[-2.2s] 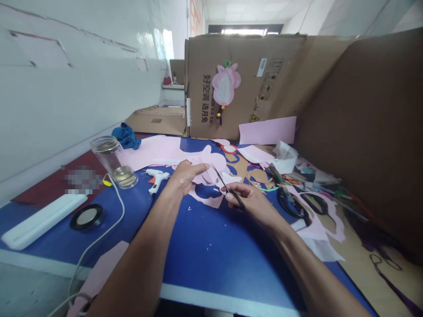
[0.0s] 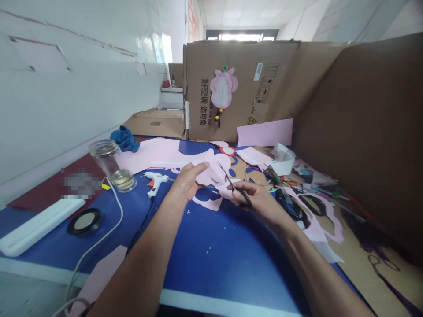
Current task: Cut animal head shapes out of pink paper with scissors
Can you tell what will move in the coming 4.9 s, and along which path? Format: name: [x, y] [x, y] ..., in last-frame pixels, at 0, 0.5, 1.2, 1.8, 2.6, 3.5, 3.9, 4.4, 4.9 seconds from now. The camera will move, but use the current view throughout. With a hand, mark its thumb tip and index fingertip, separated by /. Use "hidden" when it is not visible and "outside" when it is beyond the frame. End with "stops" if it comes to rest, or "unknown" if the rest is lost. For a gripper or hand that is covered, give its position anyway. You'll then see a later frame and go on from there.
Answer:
black-handled scissors: [233, 187] [237, 195] [238, 194] [238, 194] [237, 194] [237, 193] [237, 192] stops
pink paper animal head cutout: [214, 169] [213, 182] [216, 182] [215, 182] [215, 181] stops
left hand: [210, 164]/[208, 164] [213, 175]/[212, 174] [219, 177]/[216, 175] [219, 179]/[218, 176] [219, 178]/[218, 176] [218, 175]/[217, 173] stops
right hand: [231, 194]/[227, 192] [237, 202]/[234, 200] [238, 200]/[235, 200] [238, 201]/[234, 200] [236, 200]/[232, 200] [236, 200]/[233, 199] [236, 199]/[233, 199] [235, 196]/[236, 200] [235, 194]/[236, 200]

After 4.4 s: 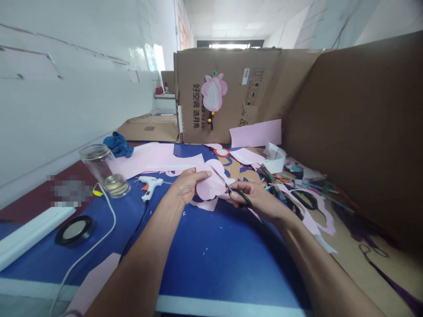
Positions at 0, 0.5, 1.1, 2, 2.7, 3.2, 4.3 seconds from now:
pink paper animal head cutout: [211, 180] [212, 179] [213, 185] [214, 187] [216, 186] stops
left hand: [214, 175]/[213, 171] [214, 173]/[212, 170] [212, 175]/[205, 175] [217, 177]/[215, 174] [218, 176]/[215, 174] [219, 177]/[218, 175] [219, 177]/[218, 176]

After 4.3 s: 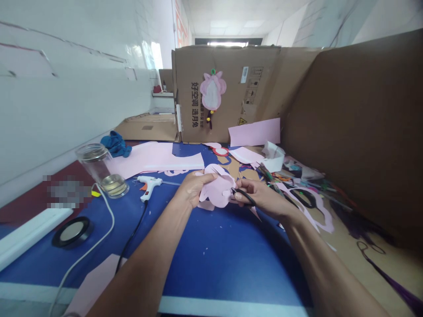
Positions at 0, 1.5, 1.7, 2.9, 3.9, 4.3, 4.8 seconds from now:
black-handled scissors: [235, 190] [234, 194] [235, 194] [246, 176] [247, 176] [251, 174] [247, 174]
pink paper animal head cutout: [217, 186] [217, 189] [217, 189] [216, 184] [223, 191] [225, 184] [225, 186]
left hand: [219, 177]/[218, 176] [218, 181]/[217, 181] [217, 180]/[216, 180] [214, 175]/[212, 175] [225, 183]/[225, 181] [229, 180]/[228, 174] [232, 186]/[229, 178]
right hand: [234, 197]/[235, 195] [234, 206]/[235, 198] [236, 203]/[237, 198] [240, 180]/[243, 179] [235, 185]/[244, 178] [238, 180]/[248, 174] [235, 183]/[243, 175]

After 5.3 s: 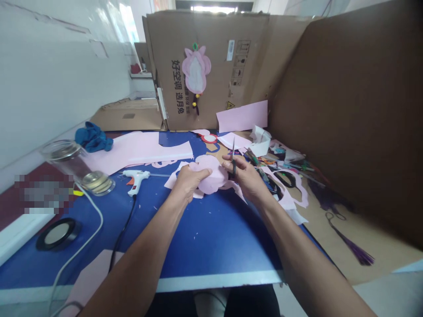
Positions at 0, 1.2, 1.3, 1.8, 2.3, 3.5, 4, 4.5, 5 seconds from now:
black-handled scissors: [233, 159] [209, 174] stops
pink paper animal head cutout: [210, 173] [196, 167] [196, 167] [198, 169] [200, 168] [200, 170] [201, 171] stops
left hand: [214, 170]/[209, 166] [193, 155]/[190, 154] [194, 155]/[190, 154] [198, 158]/[195, 157] [203, 159]/[199, 158] [203, 161]/[199, 159] [202, 163]/[199, 161] [202, 163]/[199, 162] [198, 165]/[196, 163]
right hand: [223, 164]/[223, 159] [211, 187]/[209, 178] [211, 186]/[209, 178] [213, 185]/[210, 179] [211, 185]/[210, 179] [212, 183]/[209, 179] [214, 183]/[209, 180] [215, 182]/[210, 182] [215, 183]/[212, 184]

